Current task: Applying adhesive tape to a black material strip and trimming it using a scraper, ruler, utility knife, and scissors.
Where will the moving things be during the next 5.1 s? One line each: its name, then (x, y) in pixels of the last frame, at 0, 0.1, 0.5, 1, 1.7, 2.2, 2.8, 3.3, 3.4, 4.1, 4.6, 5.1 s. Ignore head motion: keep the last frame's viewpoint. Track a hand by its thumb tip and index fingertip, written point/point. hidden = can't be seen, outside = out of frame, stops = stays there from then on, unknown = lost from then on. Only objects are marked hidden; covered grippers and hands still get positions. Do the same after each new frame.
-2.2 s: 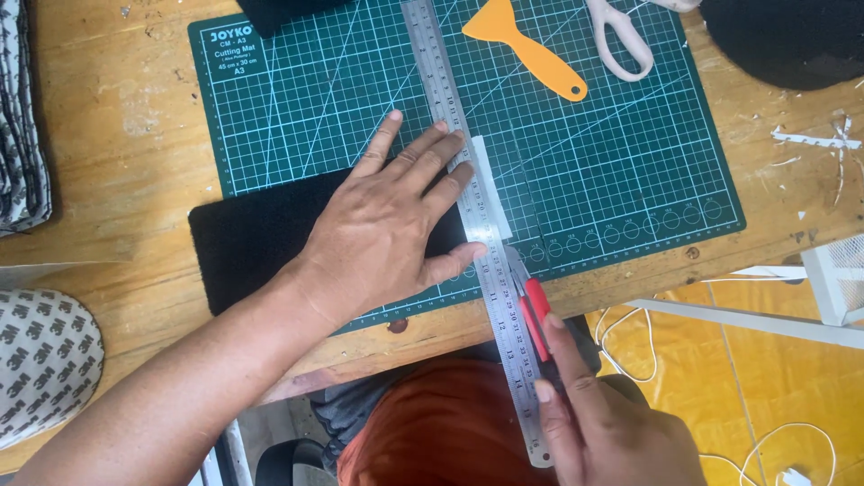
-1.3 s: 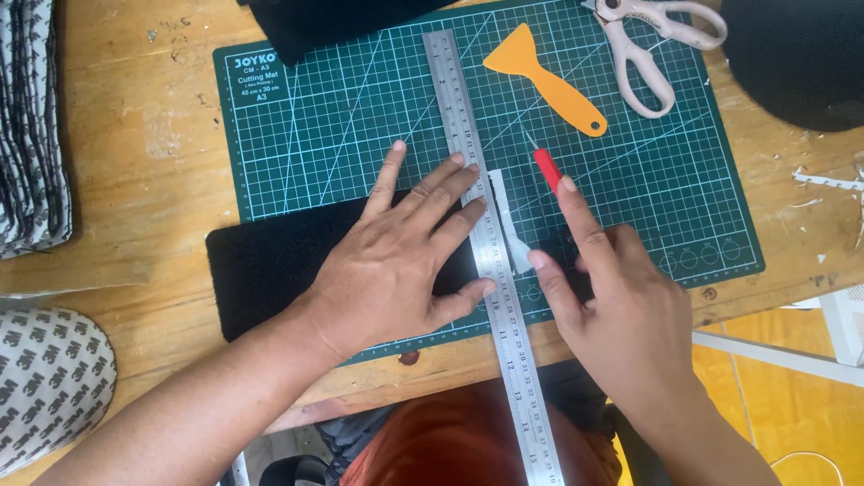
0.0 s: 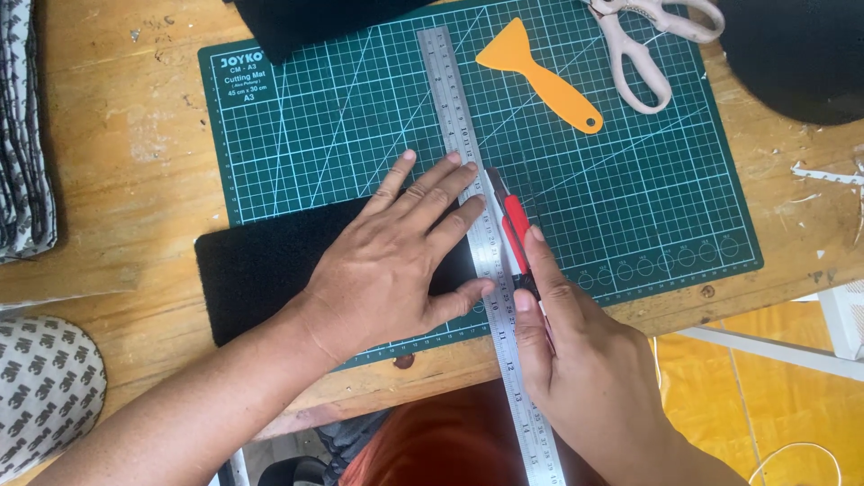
red utility knife: (517, 235) (516, 235) (519, 230) (514, 231) (516, 253) (525, 288) (572, 161) (540, 133) (539, 133) (543, 231) (523, 232) (519, 232)
right hand: (522, 305)/(534, 238) (520, 302)/(530, 236) (521, 300)/(535, 231) (518, 297)/(526, 231) (523, 336)/(523, 262) (531, 377)/(535, 299) (556, 260)/(577, 183) (515, 231)/(549, 142) (531, 226)/(550, 147) (545, 301)/(561, 228) (530, 304)/(541, 233) (527, 302)/(538, 229)

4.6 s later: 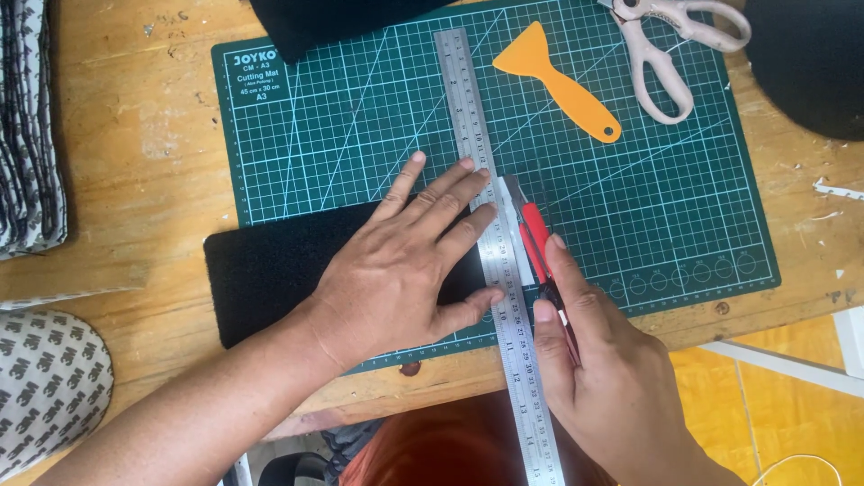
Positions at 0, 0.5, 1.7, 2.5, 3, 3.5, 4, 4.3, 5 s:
red utility knife: (537, 246) (533, 245) (526, 259) (533, 298) (609, 295) (650, 169) (642, 185) stops
narrow white tape offcut: (514, 231) (514, 231) (514, 231) (514, 231) (514, 231) (514, 231) (513, 224) (512, 224) (529, 216)
left hand: (502, 299)/(495, 206) (502, 300)/(495, 208) (505, 300)/(496, 207) (503, 299)/(494, 206) (502, 301)/(493, 207) (489, 291)/(474, 212) stops
right hand: (541, 318)/(555, 246) (538, 316)/(553, 243) (531, 341)/(538, 265) (538, 385)/(545, 308) (618, 368)/(625, 297) (623, 239)/(637, 202) (533, 272)/(546, 277) (541, 268)/(539, 263) (541, 226)/(553, 227)

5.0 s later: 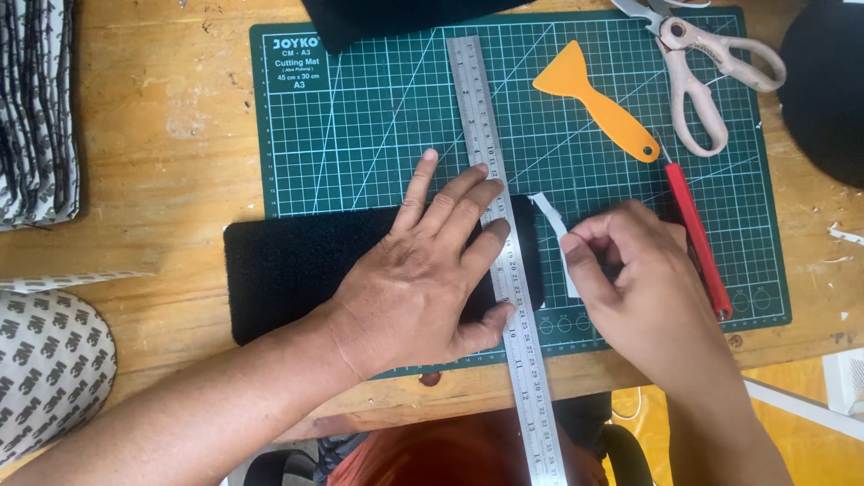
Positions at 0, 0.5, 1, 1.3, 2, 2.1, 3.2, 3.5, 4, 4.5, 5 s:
narrow white tape offcut: (562, 238) (606, 210) (496, 180) (480, 202) (467, 207) (469, 214) (487, 207) (491, 209) (497, 213) (470, 197) (481, 211)
left hand: (513, 310)/(507, 222) (515, 311)/(507, 222) (472, 213)/(471, 168) (467, 201)/(467, 195) (454, 189)/(457, 192) (462, 195)/(461, 198) (476, 222)/(480, 203) (478, 218)/(483, 212) (469, 227)/(491, 207) (450, 185)/(463, 213) (467, 206)/(475, 212)
right hand: (567, 247)/(577, 249) (611, 221)/(615, 215) (506, 199)/(506, 185) (488, 221)/(500, 205) (488, 240)/(487, 229) (486, 244)/(487, 229) (494, 219)/(498, 204) (493, 210)/(500, 202) (493, 202)/(515, 215) (487, 235)/(487, 209) (491, 224)/(490, 206)

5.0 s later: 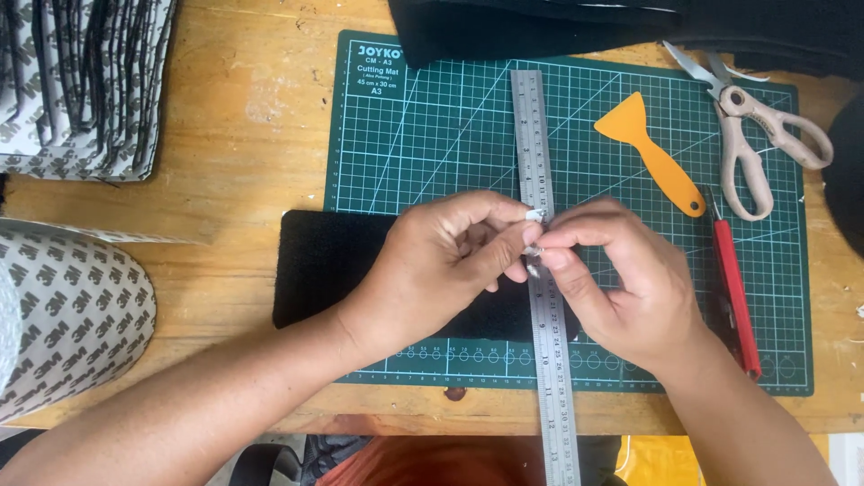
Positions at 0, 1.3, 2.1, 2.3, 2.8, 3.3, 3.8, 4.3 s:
steel ruler: (547, 305) (547, 305) (547, 305) (547, 305) (543, 313) (566, 253) (598, 241) (586, 241)
black fabric strip: (427, 275) (427, 275) (427, 275) (427, 275) (427, 275) (434, 277) (432, 285) (438, 295)
narrow white tape offcut: (533, 242) (571, 247) (829, 320) stops
left hand: (533, 236)/(538, 242) (552, 269)/(567, 259) (519, 278)/(516, 240) (518, 287)/(517, 234) (521, 296)/(518, 225) (520, 297)/(508, 228) (521, 298)/(510, 235) (531, 269)/(549, 216)
right hand: (550, 256)/(551, 238) (591, 263)/(626, 231) unknown

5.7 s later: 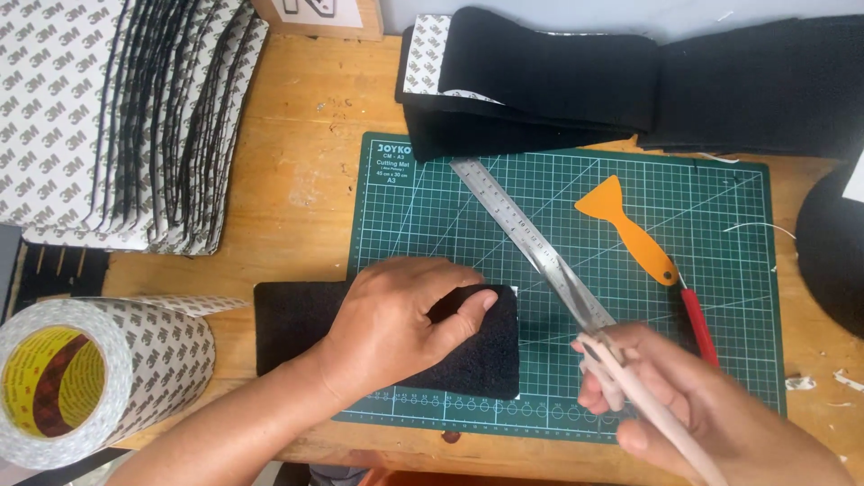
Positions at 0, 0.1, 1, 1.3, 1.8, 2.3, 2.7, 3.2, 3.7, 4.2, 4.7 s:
pale pink scissors: (605, 354) (584, 349) (552, 344) (551, 345) (549, 343) (549, 344) (548, 344) (549, 343) (552, 346) (554, 352) (553, 345)
left hand: (491, 299)/(477, 288) (490, 300)/(476, 285) (493, 312)/(476, 300) (492, 309)/(476, 303) (492, 307)/(475, 302) (491, 307)/(475, 302) (492, 308)/(476, 298) (493, 310)/(475, 299) (492, 313)/(479, 307) (491, 320)/(478, 320) (488, 314)/(467, 313)
right hand: (611, 421)/(576, 363) (590, 421)/(556, 354) (559, 414)/(533, 357) (558, 415)/(535, 359) (555, 416)/(531, 358) (551, 409)/(535, 361) (554, 406)/(535, 356) (554, 410)/(539, 355) (561, 408)/(544, 348) (567, 416)/(541, 372) (562, 412)/(543, 364)

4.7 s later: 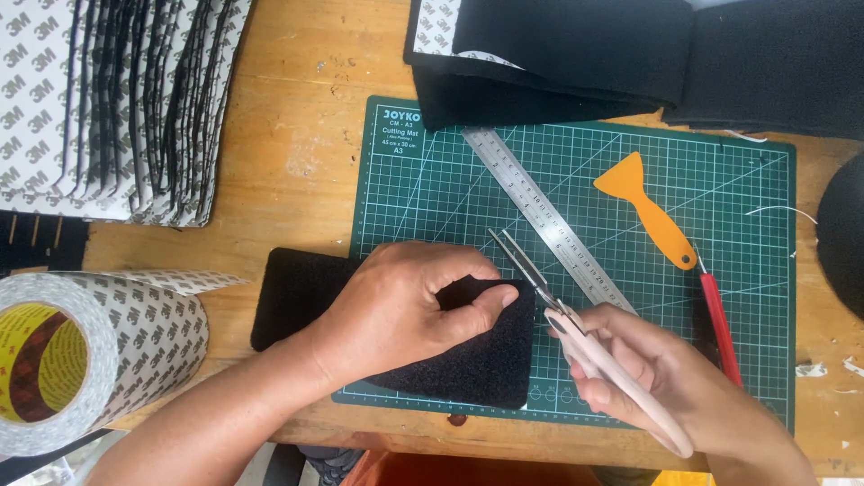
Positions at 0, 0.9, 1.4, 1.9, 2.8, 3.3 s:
black fabric strip: (393, 329) (404, 317) (475, 346) (447, 347) (446, 324) (446, 326)
pale pink scissors: (571, 328) (599, 314) (661, 247) (601, 216) (576, 278) (574, 277)
left hand: (510, 296)/(486, 295) (501, 269)/(486, 269) (498, 267)/(484, 269) (499, 275)/(513, 262) (477, 238)/(471, 240) (479, 240)/(469, 247)
right hand: (577, 396)/(556, 347) (600, 369)/(568, 319) (607, 317)/(613, 253) (555, 287)/(565, 230) (574, 352)/(561, 286) (574, 354)/(558, 284)

